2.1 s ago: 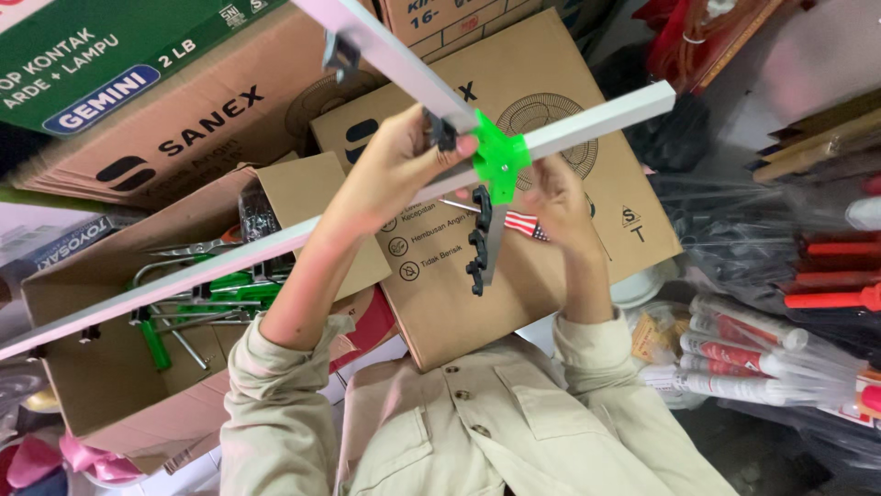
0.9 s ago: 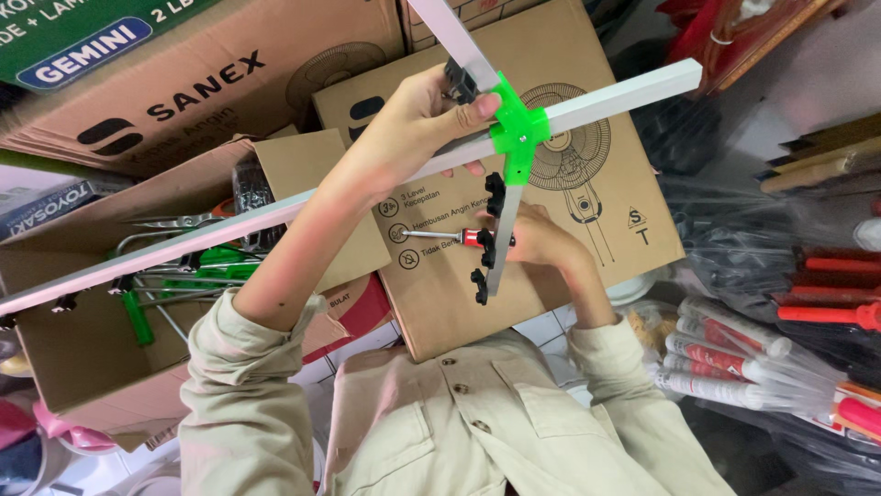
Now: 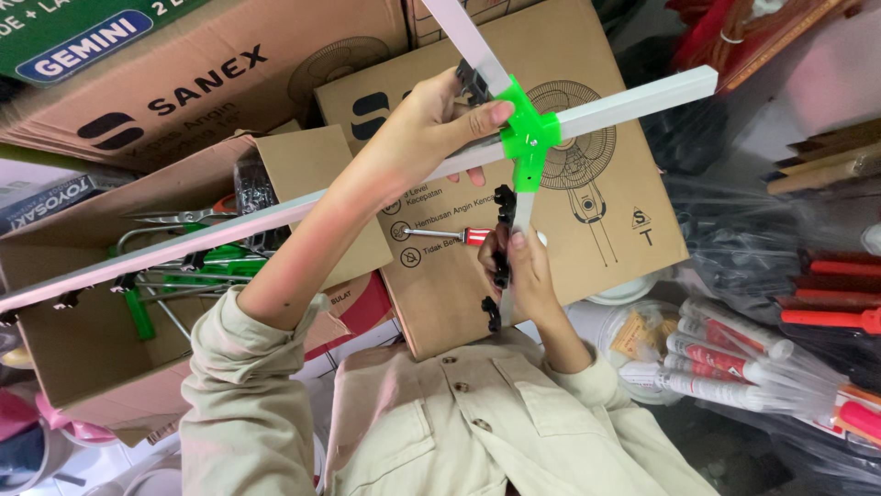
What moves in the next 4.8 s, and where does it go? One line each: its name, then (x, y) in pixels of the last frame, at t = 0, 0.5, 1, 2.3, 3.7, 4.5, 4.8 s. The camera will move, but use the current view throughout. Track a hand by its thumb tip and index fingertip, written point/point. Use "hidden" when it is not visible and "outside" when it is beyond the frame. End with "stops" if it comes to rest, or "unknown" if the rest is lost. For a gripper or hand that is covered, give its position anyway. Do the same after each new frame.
aluminium antenna frame with green connector: (529, 135) (533, 133) (526, 144) (594, 126) (375, 228) (281, 279) (282, 283)
left hand: (505, 108)/(502, 99) (508, 107)/(503, 94) (505, 119)/(507, 109) (460, 187)/(452, 187) (370, 262)/(338, 253) (282, 308)/(253, 290) (282, 314)/(255, 298)
right hand: (519, 233)/(502, 250) (523, 228)/(506, 246) (555, 192)/(526, 161) (633, 144)/(602, 144) (406, 235)/(377, 242) (362, 282)/(359, 269) (340, 297)/(336, 281)

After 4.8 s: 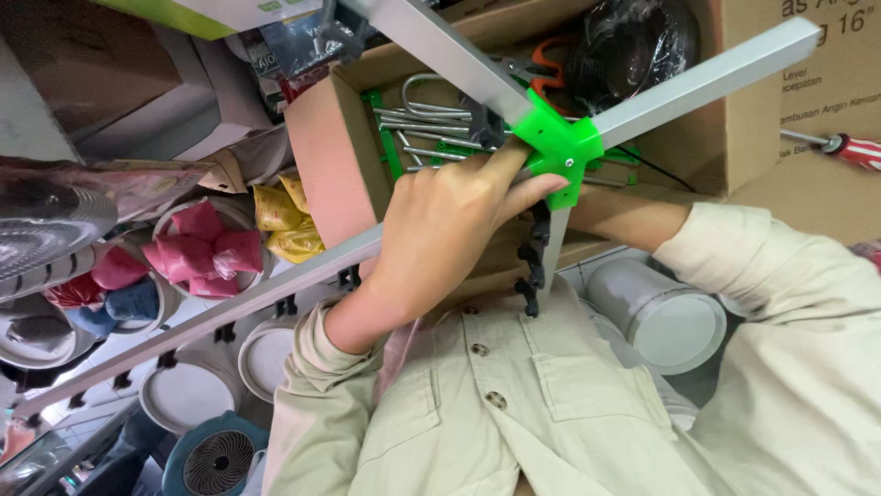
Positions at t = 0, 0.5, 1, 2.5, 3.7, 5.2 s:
aluminium antenna frame with green connector: (564, 146) (560, 155) (573, 154) (582, 163) (582, 161) (582, 155)
left hand: (558, 187)/(513, 161) (554, 191)/(509, 177) (566, 193)/(519, 175) (576, 201)/(522, 188) (575, 203)/(522, 184) (574, 195)/(515, 175)
right hand: (507, 189)/(501, 170) (512, 197)/(506, 177) (508, 182)/(501, 163) (502, 199)/(493, 179) (495, 219)/(484, 199) (531, 185)/(522, 164)

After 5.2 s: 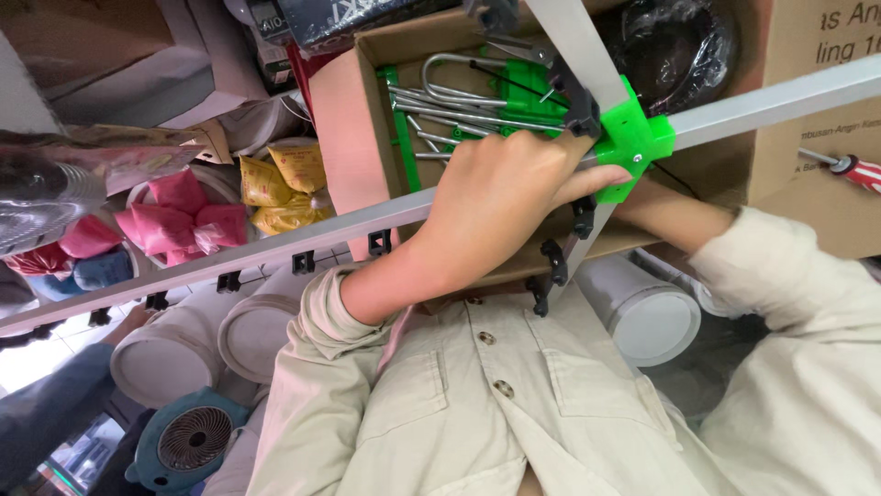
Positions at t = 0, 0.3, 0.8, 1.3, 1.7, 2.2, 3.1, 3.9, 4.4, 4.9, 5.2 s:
aluminium antenna frame with green connector: (632, 142) (631, 141) (632, 145) (647, 146) (652, 132) (666, 97) outside outside outside outside outside
long silver screw: hidden hidden hidden hidden hidden (646, 180) hidden (781, 84) (850, 134) (879, 107) (873, 107)
left hand: (621, 182)/(558, 160) (620, 181)/(563, 150) (623, 182)/(564, 149) (637, 182)/(582, 149) (650, 174)/(600, 129) (659, 136)/(620, 102) outside/(855, 17) outside/(821, 16) outside/(826, 64) outside/(821, 58) outside/(822, 56)
right hand: (548, 181)/(540, 160) (542, 195)/(534, 175) (557, 195)/(548, 175) (691, 184)/(691, 180) (788, 190)/(792, 189) (658, 162)/(655, 159) (741, 57)/(735, 49) (805, 68)/(795, 56) (847, 137)/(879, 123) (867, 114)/outside (856, 116)/outside

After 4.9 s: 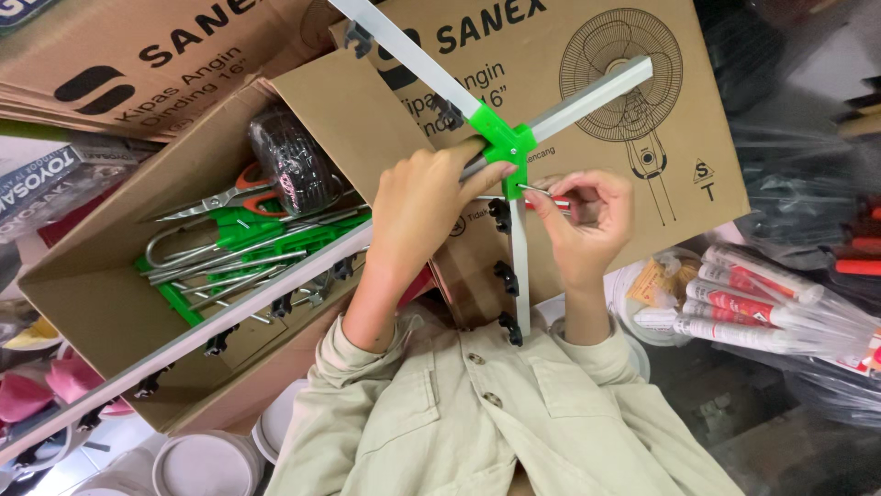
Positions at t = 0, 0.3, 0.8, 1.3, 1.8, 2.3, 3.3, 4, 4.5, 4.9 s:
right hand: (530, 194)/(575, 177) (527, 195)/(558, 180) (517, 190)/(536, 184) (520, 197)/(527, 187) (516, 195)/(527, 187) (513, 210)/(529, 174) (533, 193)/(524, 182) (506, 194)/(534, 184) (530, 184)/(514, 173) (503, 198)/(520, 159)

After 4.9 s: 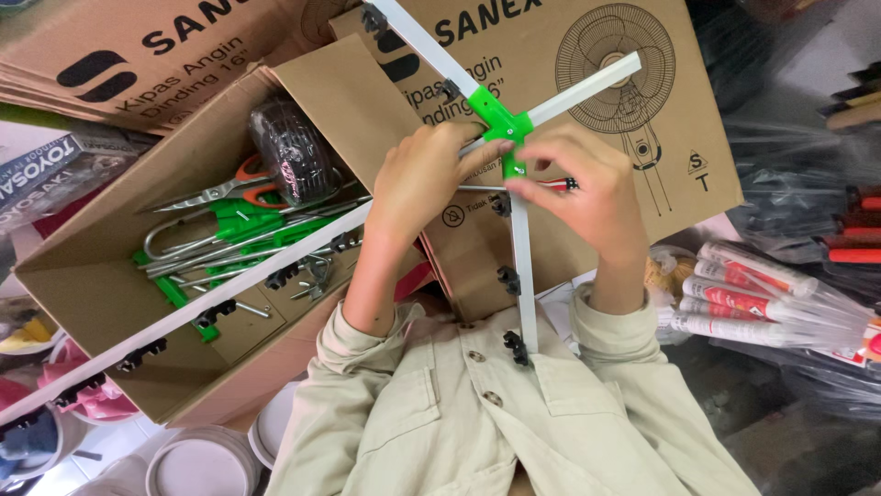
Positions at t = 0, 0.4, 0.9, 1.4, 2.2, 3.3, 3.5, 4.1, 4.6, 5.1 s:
aluminium antenna frame with green connector: (509, 130) (496, 96) (488, 100) (480, 55) (460, 25) (465, 35) (465, 39) (468, 39) (490, 57) (493, 60)
screwdriver with American flag handle: (537, 186) (537, 186) (540, 197) (582, 182) (528, 211) (529, 215) (527, 210) (529, 213) (563, 228) (579, 225)
long silver screw: hidden hidden hidden (494, 112) (474, 83) (477, 90) (477, 91) (478, 91) (493, 106) (494, 109)
left hand: (508, 146)/(496, 140) (490, 107)/(469, 131) (485, 114)/(465, 129) (485, 86)/(434, 98) (463, 59)/(400, 88) (469, 69)/(410, 99) (470, 72)/(411, 102) (471, 73)/(416, 105) (481, 101)/(437, 104) (483, 100)/(433, 94)
right hand: (510, 186)/(527, 146) (556, 191)/(563, 150) (548, 211)/(554, 187) (562, 209)/(569, 171) (511, 213)/(520, 182) (509, 212)/(512, 188) (508, 211)/(512, 186) (511, 213)/(517, 186) (530, 246)/(556, 224) (554, 235)/(537, 223)

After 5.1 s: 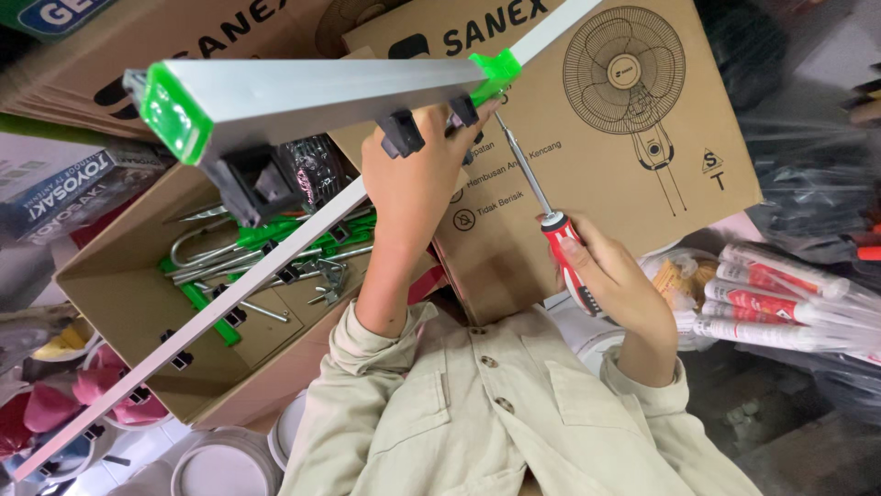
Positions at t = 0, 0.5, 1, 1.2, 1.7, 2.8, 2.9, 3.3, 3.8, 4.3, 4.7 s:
aluminium antenna frame with green connector: (496, 73) (501, 79) (500, 79) (497, 81) (498, 91) (506, 93) (503, 93) (503, 93) (485, 109) (502, 106) (498, 105)
screwdriver with American flag handle: (556, 229) (553, 237) (553, 234) (555, 231) (548, 237) (549, 241) (548, 239) (545, 240) stops
long silver screw: (498, 120) (505, 125) (503, 127) (505, 124) (502, 134) (510, 134) (509, 134) (507, 135) (502, 142) (514, 139) (506, 142)
left hand: (488, 111)/(438, 108) (489, 123)/(450, 110) (479, 126)/(455, 106) (479, 131)/(455, 108) (484, 132)/(462, 97) (473, 150)/(456, 117) (472, 150)/(457, 116) (469, 149)/(451, 141) (492, 142)/(467, 115) (506, 137)/(491, 103) (498, 137)/(482, 105)
right hand: (563, 240)/(548, 228) (556, 253)/(545, 249) (547, 259)/(550, 233) (565, 241)/(546, 242) (539, 259)/(548, 242) (551, 245)/(544, 250) (559, 239)/(537, 251) (538, 253)/(544, 248) (532, 252)/(539, 252) (537, 249)/(540, 245) (557, 237)/(534, 258)

